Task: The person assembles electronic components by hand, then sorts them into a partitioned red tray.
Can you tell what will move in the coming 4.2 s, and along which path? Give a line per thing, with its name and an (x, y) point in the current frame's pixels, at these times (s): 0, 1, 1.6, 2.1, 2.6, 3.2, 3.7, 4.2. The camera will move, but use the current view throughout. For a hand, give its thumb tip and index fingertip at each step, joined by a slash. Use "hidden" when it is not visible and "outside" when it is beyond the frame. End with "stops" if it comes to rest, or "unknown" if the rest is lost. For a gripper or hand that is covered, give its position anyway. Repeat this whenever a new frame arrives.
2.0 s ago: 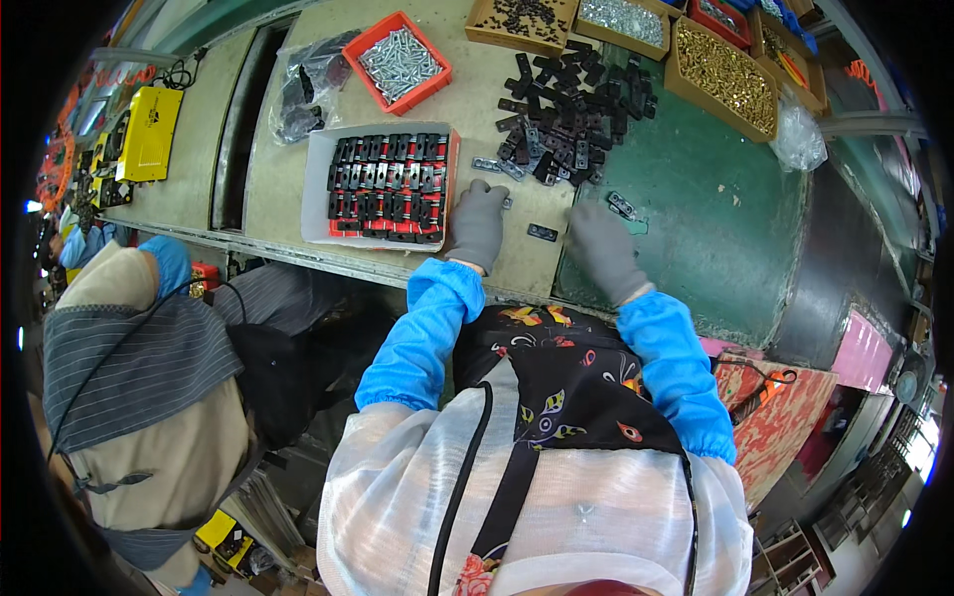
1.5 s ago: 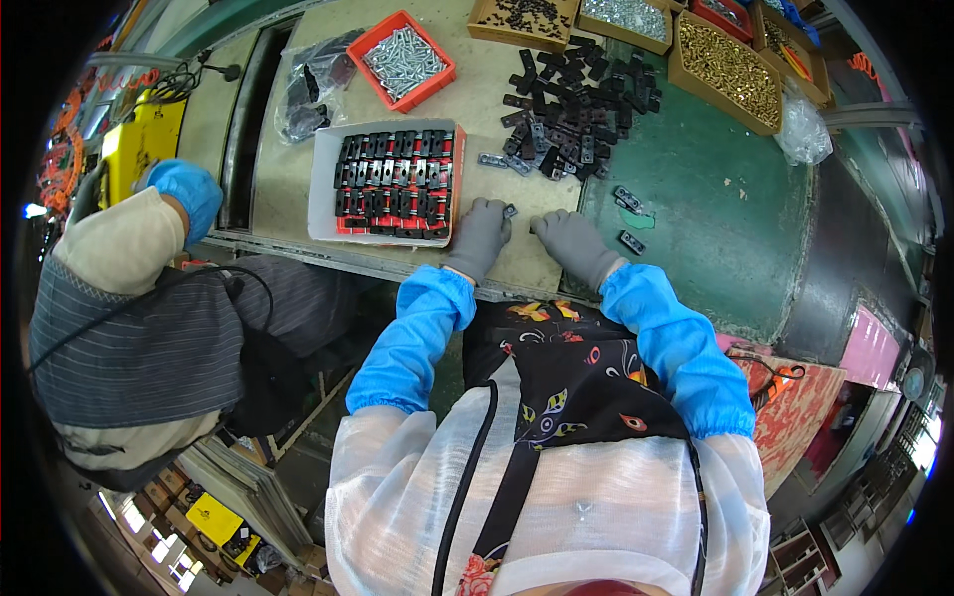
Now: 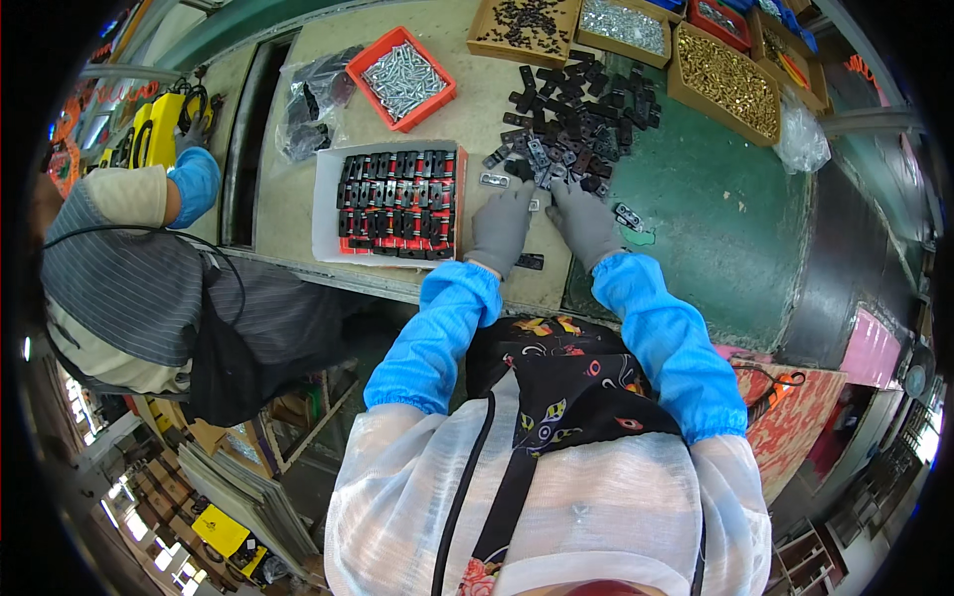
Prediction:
black plastic housing: hidden (557, 224) (521, 215) (548, 224) stops
left hand: (523, 212)/(527, 195) (502, 217)/(503, 194) (511, 234)/(491, 203) (499, 201)/(486, 172) (506, 211)/(496, 183) (495, 184)/(489, 169) (496, 186)/(494, 177) (514, 212)/(503, 195)
right hand: (554, 211)/(562, 192) (559, 232)/(557, 208) (532, 230)/(532, 215) (559, 236)/(558, 223) (560, 237)/(559, 225) (555, 238)/(556, 222) stops

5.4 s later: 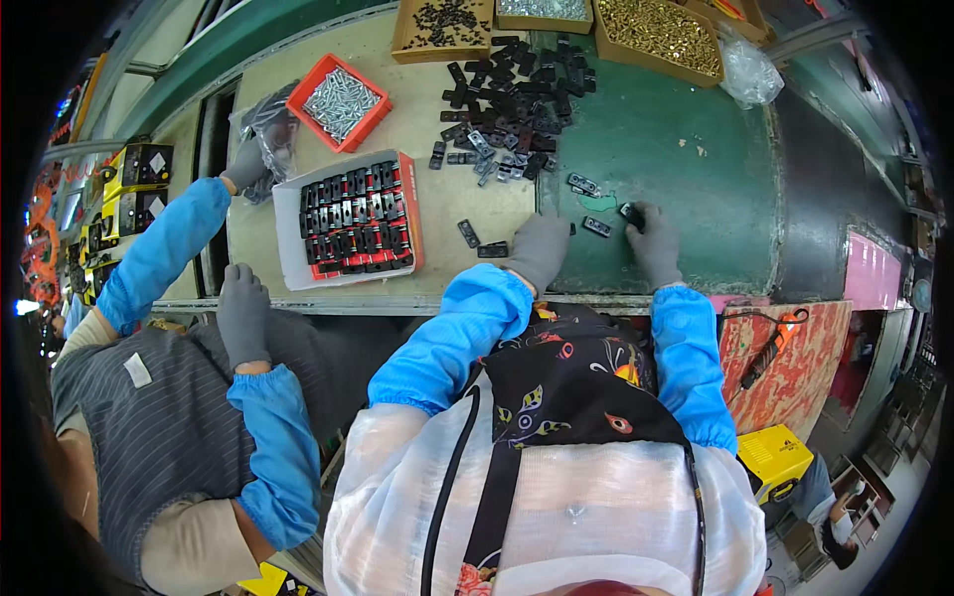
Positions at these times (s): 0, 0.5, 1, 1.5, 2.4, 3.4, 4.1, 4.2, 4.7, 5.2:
black plastic housing: hidden hidden hidden hidden hidden hidden (502, 168) (502, 169) (589, 187) (637, 269)
left hand: (559, 240)/(553, 230) (493, 179)/(481, 161) (490, 195)/(487, 187) (483, 178)/(473, 168) (489, 198)/(477, 180) (504, 196)/(492, 191) (500, 180)/(486, 176) (504, 180)/(491, 174) (512, 177)/(502, 169) (516, 198)/(509, 187)
right hand: (632, 223)/(640, 203) (595, 198)/(596, 184) (556, 175)/(554, 160) (599, 169)/(593, 154) (544, 180)/(529, 166) (532, 164)/(526, 151) (522, 177)/(521, 171) (522, 182)/(521, 176) (596, 204)/(602, 195) (634, 280)/(643, 277)

